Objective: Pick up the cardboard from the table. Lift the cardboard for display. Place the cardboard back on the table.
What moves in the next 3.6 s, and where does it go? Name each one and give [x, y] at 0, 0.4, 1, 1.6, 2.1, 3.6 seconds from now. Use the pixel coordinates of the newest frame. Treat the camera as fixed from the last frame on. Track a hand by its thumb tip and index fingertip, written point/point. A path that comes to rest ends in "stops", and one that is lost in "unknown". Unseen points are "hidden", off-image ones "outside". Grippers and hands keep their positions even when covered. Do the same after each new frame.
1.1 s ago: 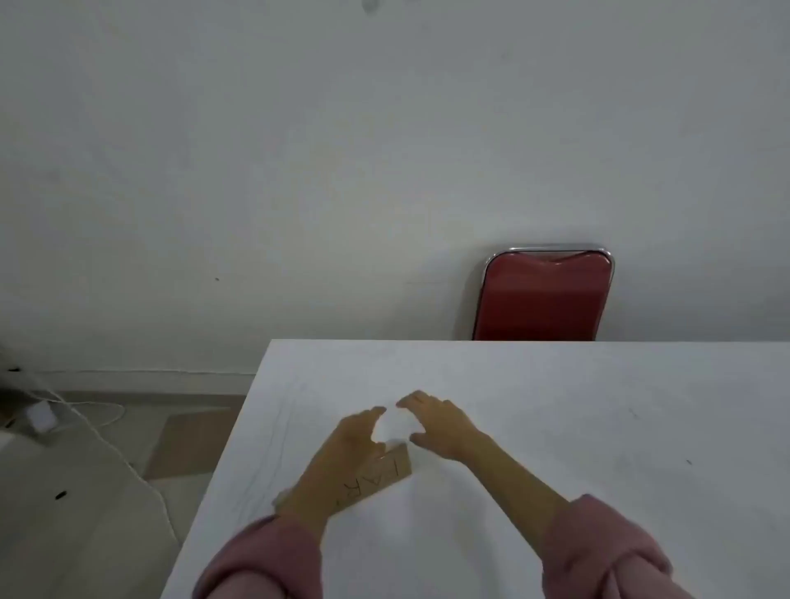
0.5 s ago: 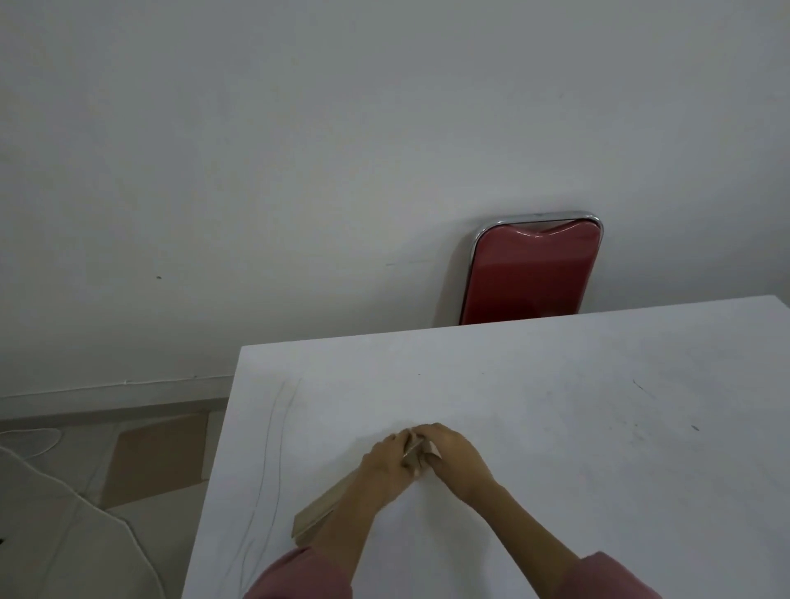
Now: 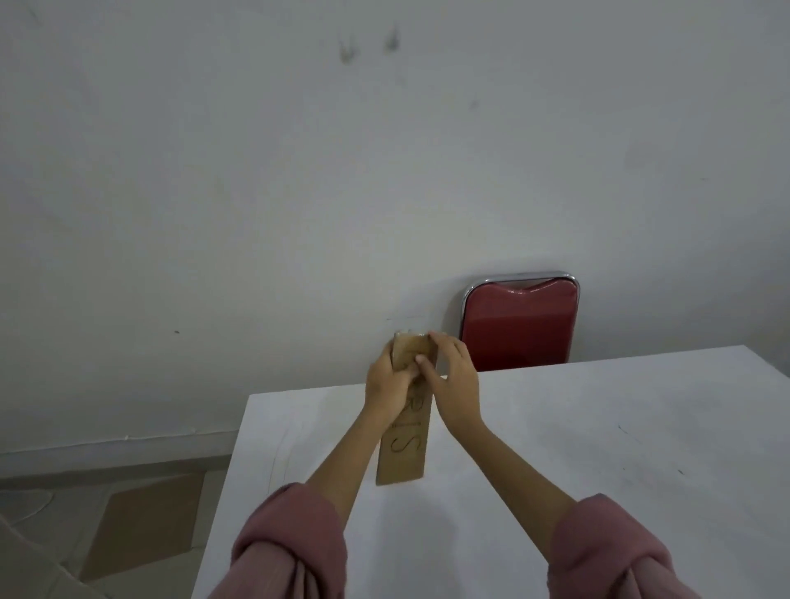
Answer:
brown cardboard sign reading FARIS: [406, 414] [411, 290] [474, 214] [594, 216] outside outside
left hand: [418, 357]/[412, 339] [372, 255]/[364, 252] [383, 211]/[373, 177] [412, 201]/[421, 163] [661, 326]/[641, 262] outside
right hand: [418, 355]/[428, 333] [449, 296]/[477, 282] [565, 196]/[550, 176] [682, 172]/[648, 143] outside outside

